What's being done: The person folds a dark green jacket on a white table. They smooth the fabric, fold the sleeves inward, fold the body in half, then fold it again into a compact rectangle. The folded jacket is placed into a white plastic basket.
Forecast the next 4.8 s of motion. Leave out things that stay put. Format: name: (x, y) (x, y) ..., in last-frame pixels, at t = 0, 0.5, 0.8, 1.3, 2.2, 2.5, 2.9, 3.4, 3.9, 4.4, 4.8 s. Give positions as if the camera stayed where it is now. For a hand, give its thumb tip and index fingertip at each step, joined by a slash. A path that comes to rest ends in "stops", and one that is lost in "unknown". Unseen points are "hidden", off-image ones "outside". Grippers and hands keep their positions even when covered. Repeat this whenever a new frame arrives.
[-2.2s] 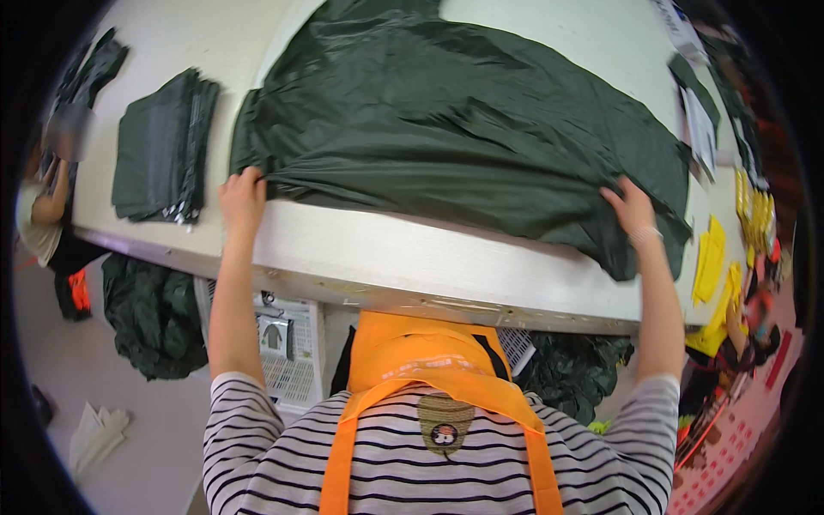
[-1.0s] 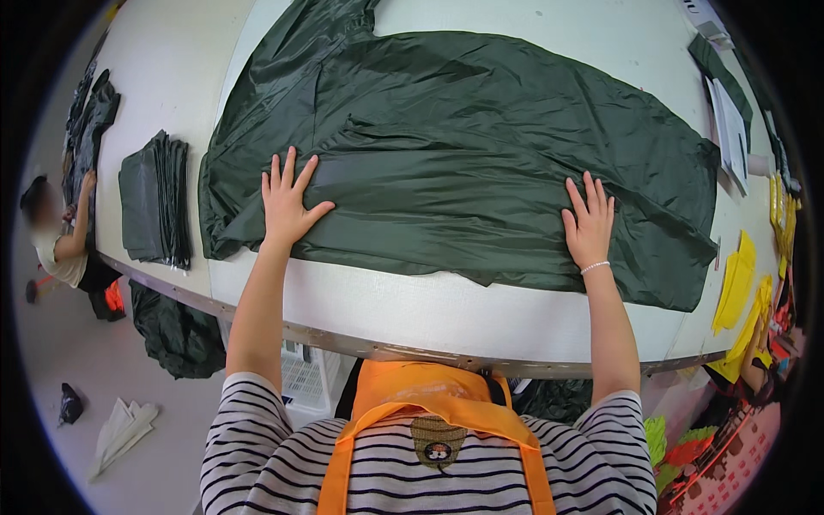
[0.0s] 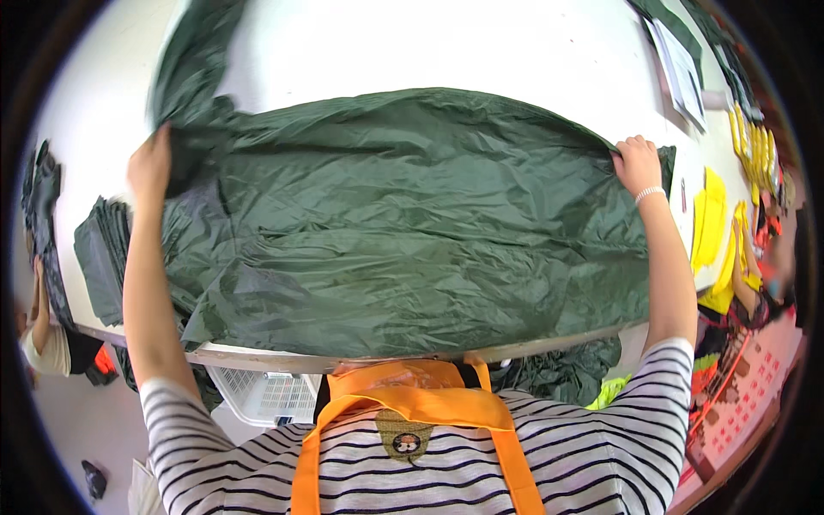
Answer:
dark green jacket: (418, 225) (412, 281) (395, 277) (366, 279) (377, 275) (371, 263) (343, 275) (347, 293) (361, 319) (403, 264) (411, 252)
left hand: (164, 132)/(158, 139) (223, 338)/(206, 316) (216, 336)/(206, 315) (223, 335)/(210, 314) (224, 335)/(214, 316) (261, 335)/(252, 319) (292, 335)/(284, 322) (259, 342)/(205, 318) (203, 271)/(193, 256) (273, 272)/(222, 247) (261, 248)/(221, 230)
right hand: (623, 160)/(621, 150) (582, 330)/(582, 301) (592, 331)/(590, 303) (401, 232)/(406, 224) (467, 222)/(488, 224) (443, 150)/(449, 128) (170, 155)/(173, 146) (745, 375)/(752, 337) (661, 509)/(678, 491) (624, 234)/(627, 230) (541, 247)/(554, 222)

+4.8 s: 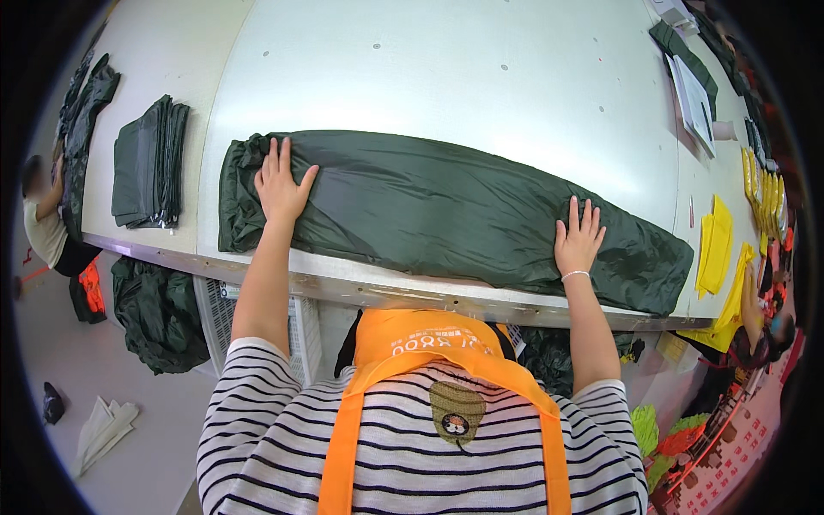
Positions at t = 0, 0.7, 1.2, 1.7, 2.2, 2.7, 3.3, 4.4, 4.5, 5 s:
dark green jacket: (444, 210) (522, 231) (517, 221) (513, 218) (479, 213) (377, 182) (388, 222) (338, 199) (339, 200) (347, 209)
left hand: (312, 168)/(281, 142) (453, 228)/(456, 176) (537, 259)/(548, 214) (539, 241)/(542, 207) (543, 233)/(532, 204) (534, 233)/(526, 211) (283, 240)/(264, 233) (240, 195)/(244, 189) (237, 197)/(241, 189) (238, 190)/(233, 191)
right hand: (562, 222)/(575, 198) (579, 232)/(593, 215) (611, 287)/(622, 300) (651, 281)/(644, 275) (576, 136)/(568, 104) (517, 134)/(505, 121) (489, 206)/(487, 187) (450, 144)/(451, 126) (493, 147)/(496, 129) (505, 167)/(519, 146)

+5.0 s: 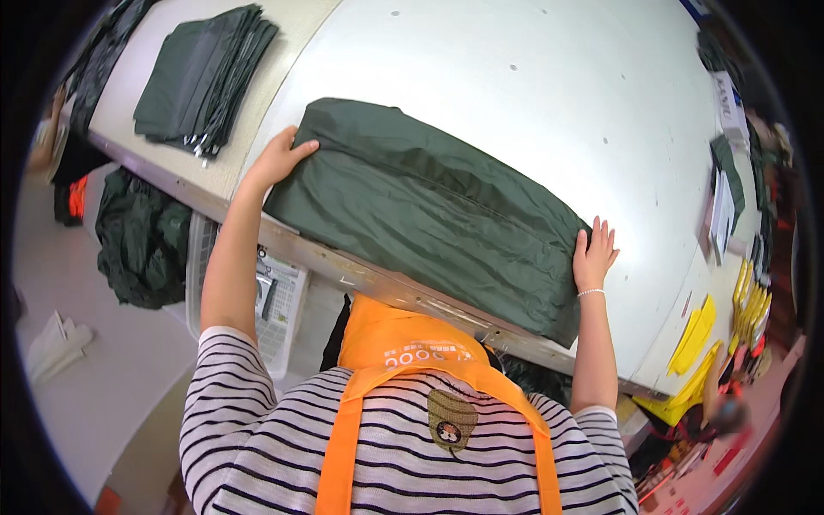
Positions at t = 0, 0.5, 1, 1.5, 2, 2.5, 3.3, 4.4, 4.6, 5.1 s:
dark green jacket: (431, 212) (424, 213) (421, 205) (427, 203) (437, 223) (449, 211) (423, 206) (458, 209) (452, 204) (482, 227)
left hand: (314, 143)/(302, 140) (344, 235)/(344, 235) (336, 216)/(331, 195) (350, 213)/(321, 191) (365, 292)/(371, 259) (362, 234)/(356, 227) (329, 176)/(321, 146) (366, 135)/(361, 106) (471, 215)/(475, 174) (475, 223)/(491, 201)
right hand: (577, 230)/(592, 216) (393, 125)/(413, 135) (394, 100)/(404, 116) (390, 113)/(364, 82) (443, 134)/(430, 121) (418, 120)/(424, 112) (375, 107)/(388, 101) (502, 265)/(524, 232) (559, 272)/(580, 259) (548, 291)/(566, 250)

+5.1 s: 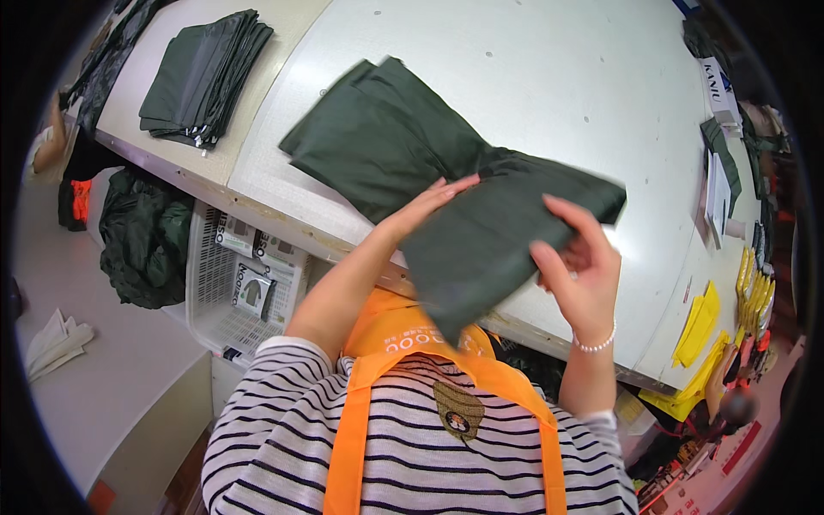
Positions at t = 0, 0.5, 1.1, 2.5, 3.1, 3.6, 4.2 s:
dark green jacket: (457, 193) (419, 173) (428, 182) (446, 200) (454, 166) (462, 211) (455, 213)
left hand: (455, 197)/(471, 176) (419, 196)/(442, 190) (362, 227)/(393, 239) (367, 199)/(351, 197) (381, 154)/(364, 126) (380, 268)/(386, 256) (412, 230)/(384, 217)
right hand: (523, 242)/(537, 199) (487, 157)/(500, 145) (487, 190)/(503, 203) (531, 249)/(531, 235) (541, 135)/(532, 124) (543, 246)/(538, 233) (493, 226)/(527, 208)

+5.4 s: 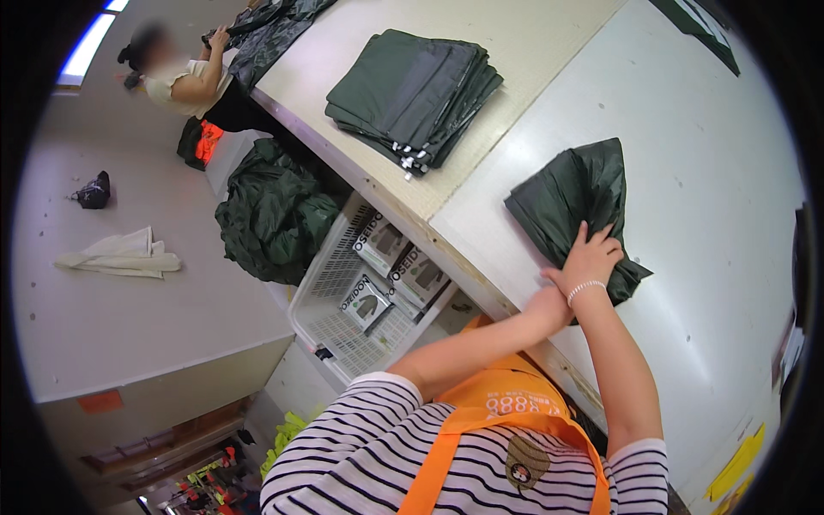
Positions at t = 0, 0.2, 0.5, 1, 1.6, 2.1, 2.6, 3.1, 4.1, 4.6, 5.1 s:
dark green jacket: (577, 216) (578, 221) (576, 220) (681, 334) (634, 380) (590, 367) (619, 323) (630, 355) (634, 364) (630, 345) (606, 318)
dark green storage pouch: (406, 97) (406, 97) (402, 90) (594, 245) (612, 258) (631, 277) (658, 256) (633, 277) (699, 319) (683, 304) (655, 282)
left hand: (572, 315)/(570, 302) (545, 253)/(541, 241) (442, 124)/(428, 100) (587, 324)/(594, 300) (597, 308)/(601, 304) (613, 305)/(604, 300) (576, 272)/(576, 275) (585, 368)/(585, 360) (598, 347)/(633, 308) (601, 340)/(618, 321) (604, 324)/(610, 319)
right hand: (556, 270)/(588, 225) (565, 275)/(587, 229) (563, 276)/(585, 228) (663, 356)/(678, 340) (605, 436)/(630, 412) (588, 405)/(599, 373) (613, 363)/(626, 343) (631, 338)/(638, 326) (663, 351)/(674, 338) (677, 323)/(681, 317) (633, 329)/(648, 313)

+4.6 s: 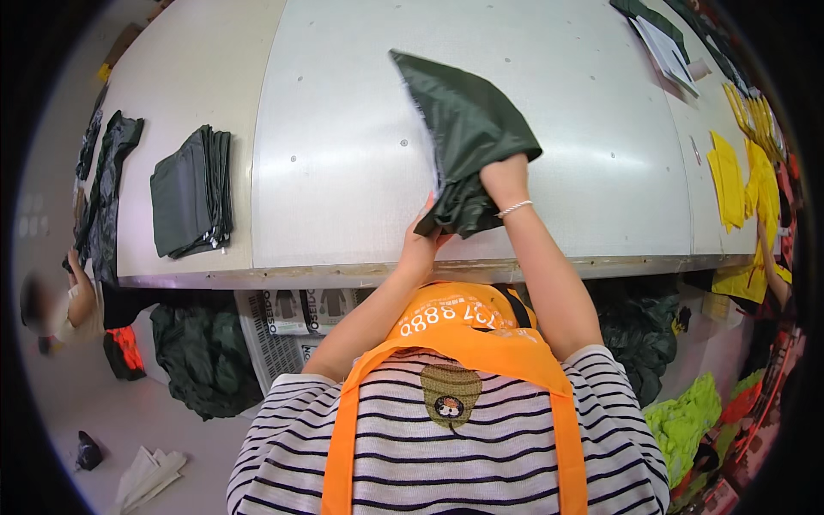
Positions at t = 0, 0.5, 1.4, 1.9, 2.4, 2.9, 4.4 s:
dark green jacket: (463, 200) (427, 204) (435, 200) (419, 170) (474, 166) (488, 130) (519, 157)
dark green storage pouch: (463, 126) (429, 139) (434, 136) (410, 136) (435, 135) (445, 130) (471, 130)
left hand: (439, 222)/(438, 195) (426, 209)/(436, 201) (432, 215)/(438, 206) (414, 201)/(424, 190) (456, 206)/(474, 155) (454, 156)/(498, 137) (477, 172)/(514, 144)
right hand: (477, 143)/(484, 136) (457, 188)/(461, 164) (418, 152)/(425, 131) (428, 213)/(430, 194) (467, 196)/(458, 200) (477, 181)/(470, 186) (496, 194)/(498, 193)

